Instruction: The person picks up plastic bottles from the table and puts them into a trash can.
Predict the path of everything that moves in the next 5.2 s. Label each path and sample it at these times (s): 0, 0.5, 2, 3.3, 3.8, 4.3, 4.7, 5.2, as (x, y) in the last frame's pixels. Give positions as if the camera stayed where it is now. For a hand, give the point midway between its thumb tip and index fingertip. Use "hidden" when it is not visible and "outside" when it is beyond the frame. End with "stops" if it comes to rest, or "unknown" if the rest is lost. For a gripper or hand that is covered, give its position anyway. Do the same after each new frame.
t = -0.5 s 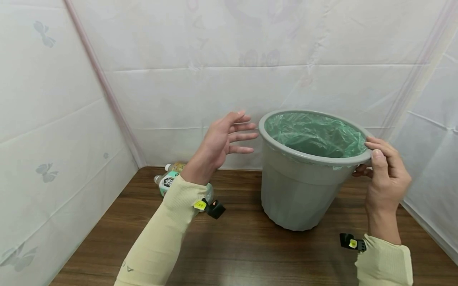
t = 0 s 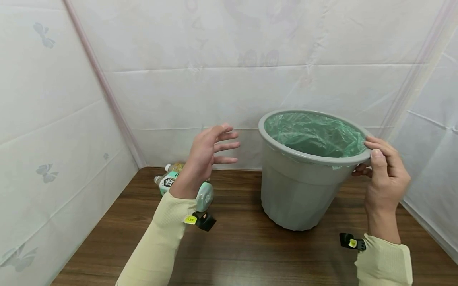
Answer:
mint green label plastic bottle: (188, 191) (188, 191) (188, 191) (185, 196) (182, 192) (182, 186) (186, 179) (193, 172)
left hand: (224, 126) (205, 139) (147, 175) (160, 185) (158, 179) (156, 170) (161, 164) (166, 157)

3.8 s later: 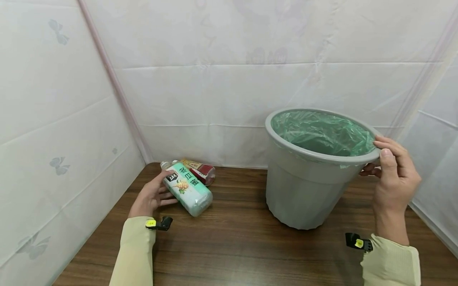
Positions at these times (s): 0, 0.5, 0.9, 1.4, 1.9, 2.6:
mint green label plastic bottle: (188, 188) (188, 181) (192, 175) (199, 169) (209, 165) (220, 160)
left hand: (164, 175) (163, 166) (167, 160) (172, 153) (180, 150) (190, 145)

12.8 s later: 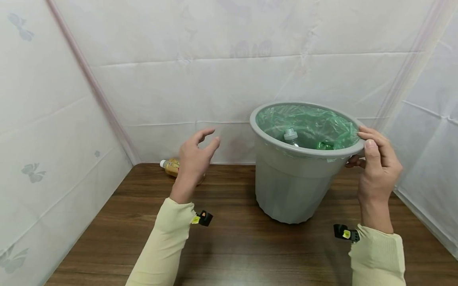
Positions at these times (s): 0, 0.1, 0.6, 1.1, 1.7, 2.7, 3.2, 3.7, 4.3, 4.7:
red and gold label plastic bottle: (177, 168) (177, 168) (177, 168) (177, 168) (181, 171) (182, 174) (183, 177) (180, 178) (182, 167) (181, 160)

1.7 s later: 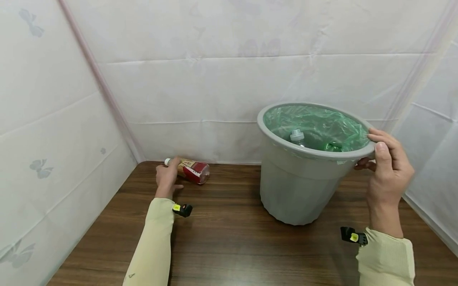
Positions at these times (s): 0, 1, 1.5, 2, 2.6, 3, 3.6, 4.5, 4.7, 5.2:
red and gold label plastic bottle: (188, 170) (189, 173) (190, 176) (187, 176) (190, 166) (190, 159) (200, 150) (226, 139) (233, 131) (248, 118)
left hand: (163, 162) (167, 167) (174, 169) (176, 168) (177, 160) (177, 152) (183, 139) (204, 126) (209, 120) (225, 105)

